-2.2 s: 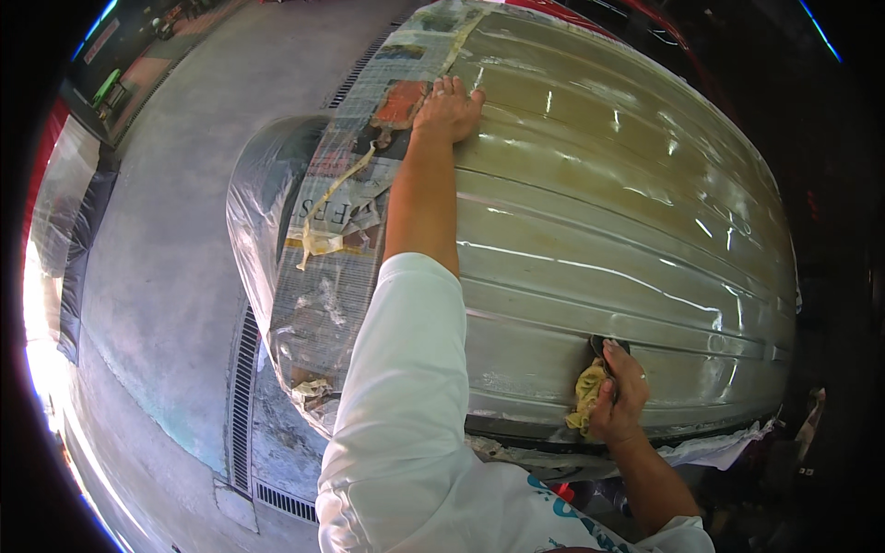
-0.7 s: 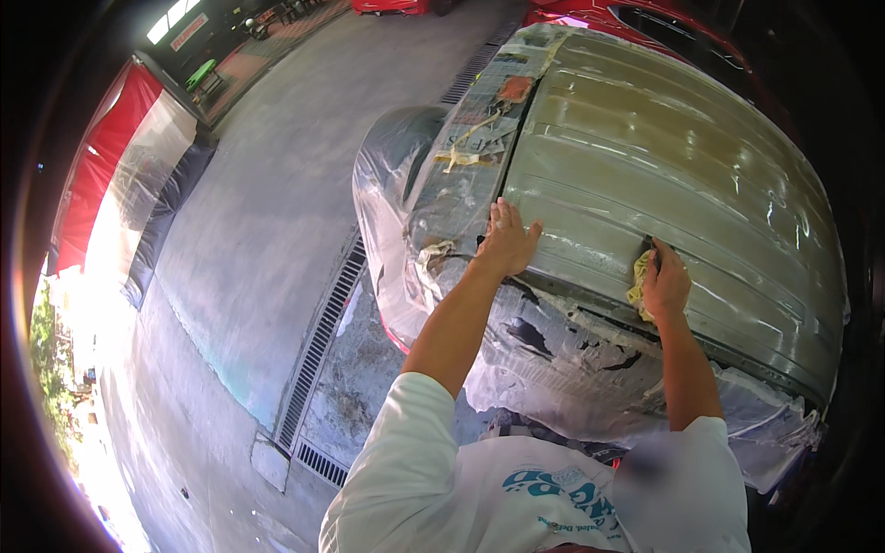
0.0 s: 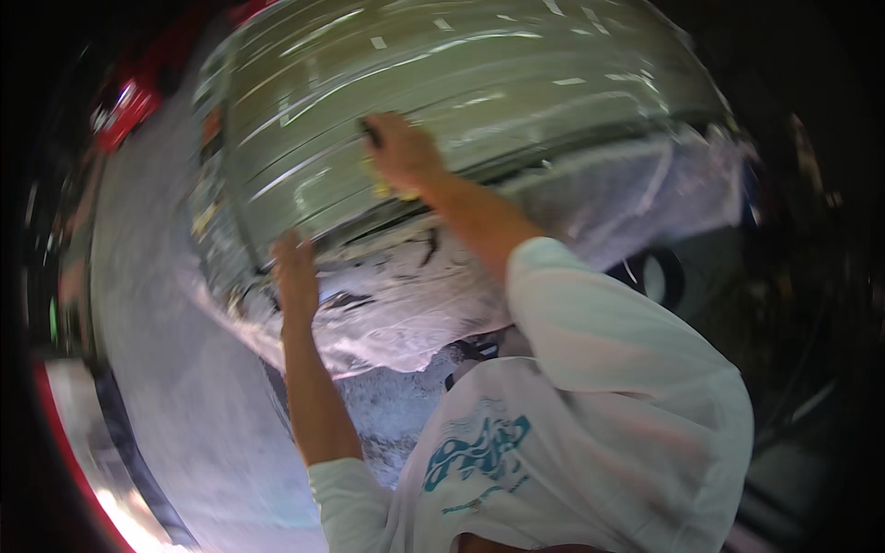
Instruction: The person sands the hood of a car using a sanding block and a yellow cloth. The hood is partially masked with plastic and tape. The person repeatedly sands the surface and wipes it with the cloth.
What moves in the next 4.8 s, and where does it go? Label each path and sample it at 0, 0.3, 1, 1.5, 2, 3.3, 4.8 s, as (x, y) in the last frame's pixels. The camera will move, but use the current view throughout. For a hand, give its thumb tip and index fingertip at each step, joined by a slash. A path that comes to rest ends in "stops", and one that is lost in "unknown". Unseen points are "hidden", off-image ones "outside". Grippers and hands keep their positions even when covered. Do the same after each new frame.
black sanding block: (372, 134) (401, 94) (427, 129) (443, 253) (491, 281) (544, 260) (575, 232)
yellow cloth: (391, 180) (404, 162) (400, 156) stops
left hand: (306, 248)/(291, 228) (333, 240)/(303, 225) (333, 249)/(300, 240) (400, 318)/(369, 301) (487, 294)/(476, 286) (525, 261)/(509, 261) (460, 296)/(452, 298)
right hand: (369, 140)/(373, 121) (402, 114)/(404, 96) (425, 143)/(425, 110) (453, 238)/(441, 236) (497, 277)/(485, 264) (557, 271)/(539, 265) (594, 239)/(568, 197)

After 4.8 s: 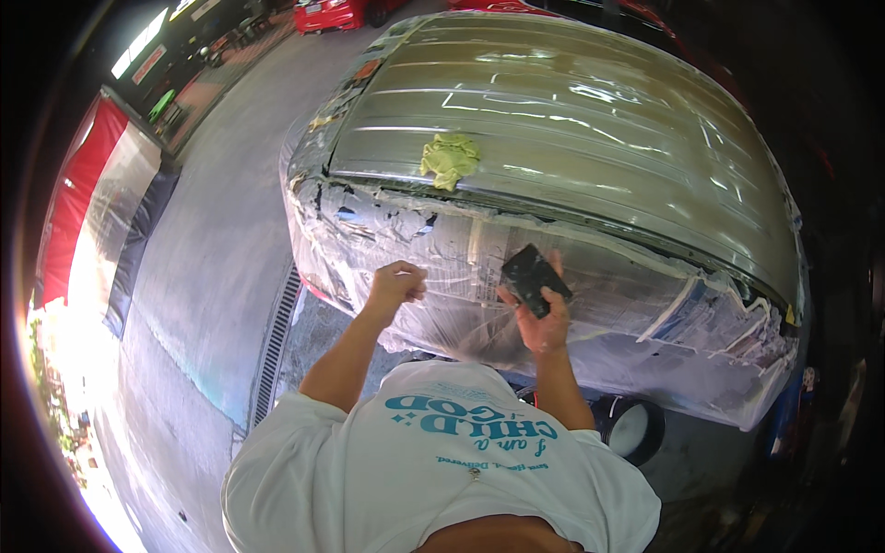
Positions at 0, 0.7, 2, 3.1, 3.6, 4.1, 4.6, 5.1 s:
black sanding block: (535, 281) (536, 291) (374, 170) (351, 161) (369, 164) (356, 151) (371, 116) (381, 99)
left hand: (423, 274)/(420, 275) (444, 193)/(432, 162) (322, 169)/(313, 158) (334, 166)/(316, 162) (332, 167)/(313, 162) (332, 168)/(312, 163) (336, 167)/(316, 162) (333, 175)/(312, 168)
right hand: (544, 292)/(551, 253) (555, 293)/(547, 262) (368, 175)/(366, 152) (347, 167)/(350, 151) (362, 182)/(362, 165) (351, 157)/(355, 139) (363, 117)/(374, 101) (373, 104)/(383, 91)

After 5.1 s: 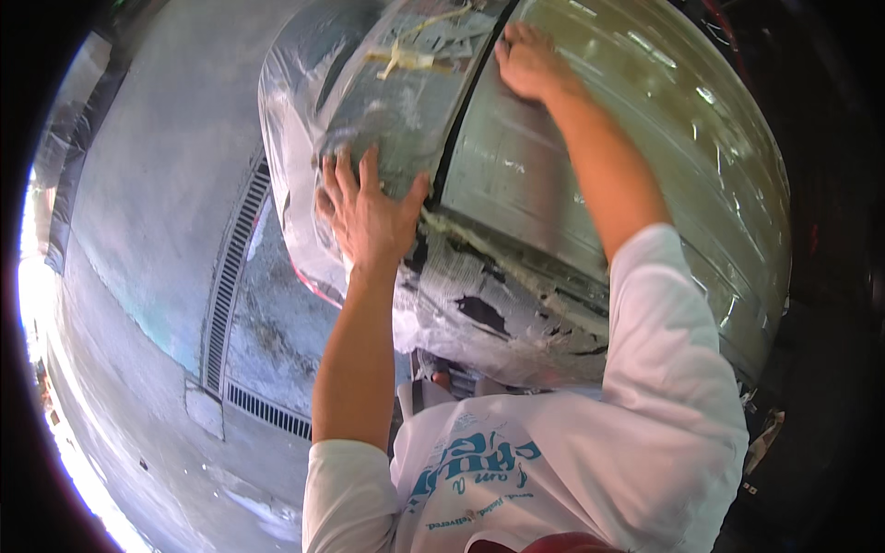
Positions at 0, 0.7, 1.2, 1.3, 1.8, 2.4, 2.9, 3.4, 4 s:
black sanding block: (507, 44) (588, 75) (577, 52) (548, 17) hidden hidden hidden (681, 116) hidden
left hand: (419, 183)/(367, 150) (415, 187)/(360, 158) (417, 198)/(356, 153) (416, 197)/(358, 151) (414, 200)/(356, 152) (405, 202)/(348, 152) (406, 195)/(346, 148) (405, 196)/(344, 147) (388, 190)/(326, 145)
right hand: (498, 50)/(510, 31) (585, 75)/(585, 59) (566, 43)/(572, 28) (544, 16)/(555, 2) (571, 27)/(574, 30) (599, 53)/(602, 55) (655, 113)/(655, 108) (681, 113)/(677, 102) (716, 162)/(715, 159)

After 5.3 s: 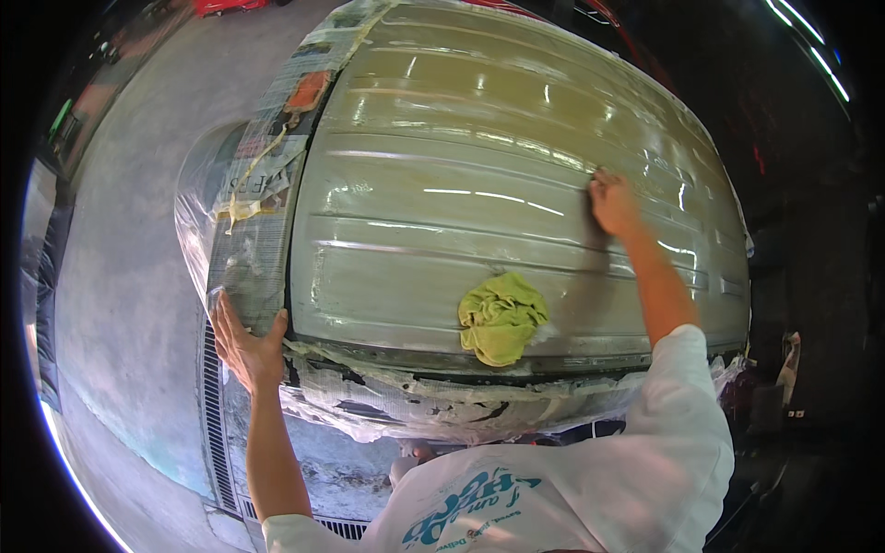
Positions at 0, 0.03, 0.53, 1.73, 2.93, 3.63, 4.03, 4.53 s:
black sanding block: hidden hidden hidden (325, 127) (424, 151) (356, 135) (400, 179) (338, 159)
left hand: (278, 317)/(218, 293) (279, 317)/(220, 291) (275, 311)/(216, 287) (283, 308)/(218, 283) (288, 310)/(223, 284) (285, 306)/(220, 278) (288, 309)/(223, 283) (292, 302)/(225, 275)
right hand: (587, 176)/(585, 170) (569, 176)/(567, 168) (572, 169)/(571, 158) (330, 132)/(334, 122) (412, 174)/(397, 153) (360, 159)/(347, 141) (394, 207)/(381, 177) (322, 180)/(329, 151)

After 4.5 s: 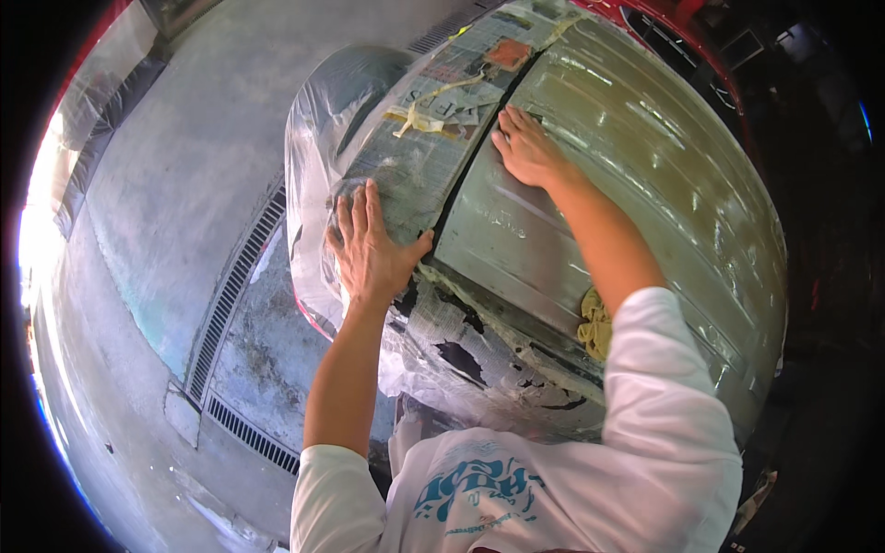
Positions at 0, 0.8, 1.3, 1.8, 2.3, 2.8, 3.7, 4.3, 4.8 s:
left hand: (419, 239)/(360, 184) (416, 251)/(356, 195) (413, 260)/(354, 204) unknown
right hand: (490, 142)/(499, 120) (500, 97)/(509, 85) (523, 76)/(526, 68) (525, 65)/(527, 64) (529, 57)/(534, 55) (529, 64)/(532, 64) (535, 63)/(536, 59) (537, 59)/(541, 57) (534, 68)/(534, 63)

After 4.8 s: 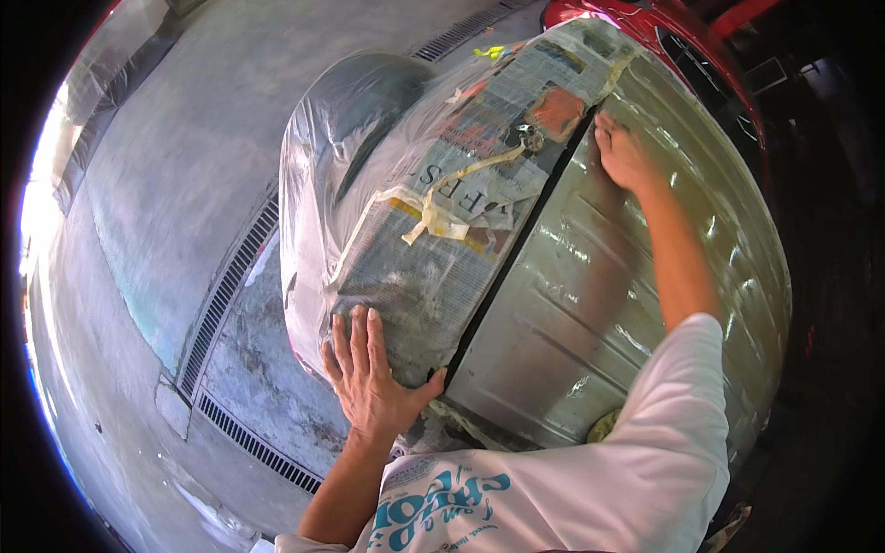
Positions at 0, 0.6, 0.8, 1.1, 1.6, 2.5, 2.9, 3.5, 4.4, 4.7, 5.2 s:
left hand: (433, 379)/(371, 312) (440, 375)/(374, 307) (438, 377)/(372, 308) (438, 377)/(375, 306) (441, 374)/(375, 302) (440, 372)/(377, 300) (443, 365)/(378, 295) (437, 371)/(377, 299) (451, 377)/(392, 303) (447, 369)/(386, 297) (446, 363)/(383, 293)
right hand: (605, 127)/(604, 117) (611, 117)/(610, 108) (595, 133)/(593, 120) (606, 115)/(607, 108) (581, 159)/(580, 147) (599, 126)/(602, 115) (582, 154)/(579, 141) (591, 131)/(590, 124) (608, 113)/(614, 109) (593, 131)/(595, 125) (549, 239)/(545, 219)

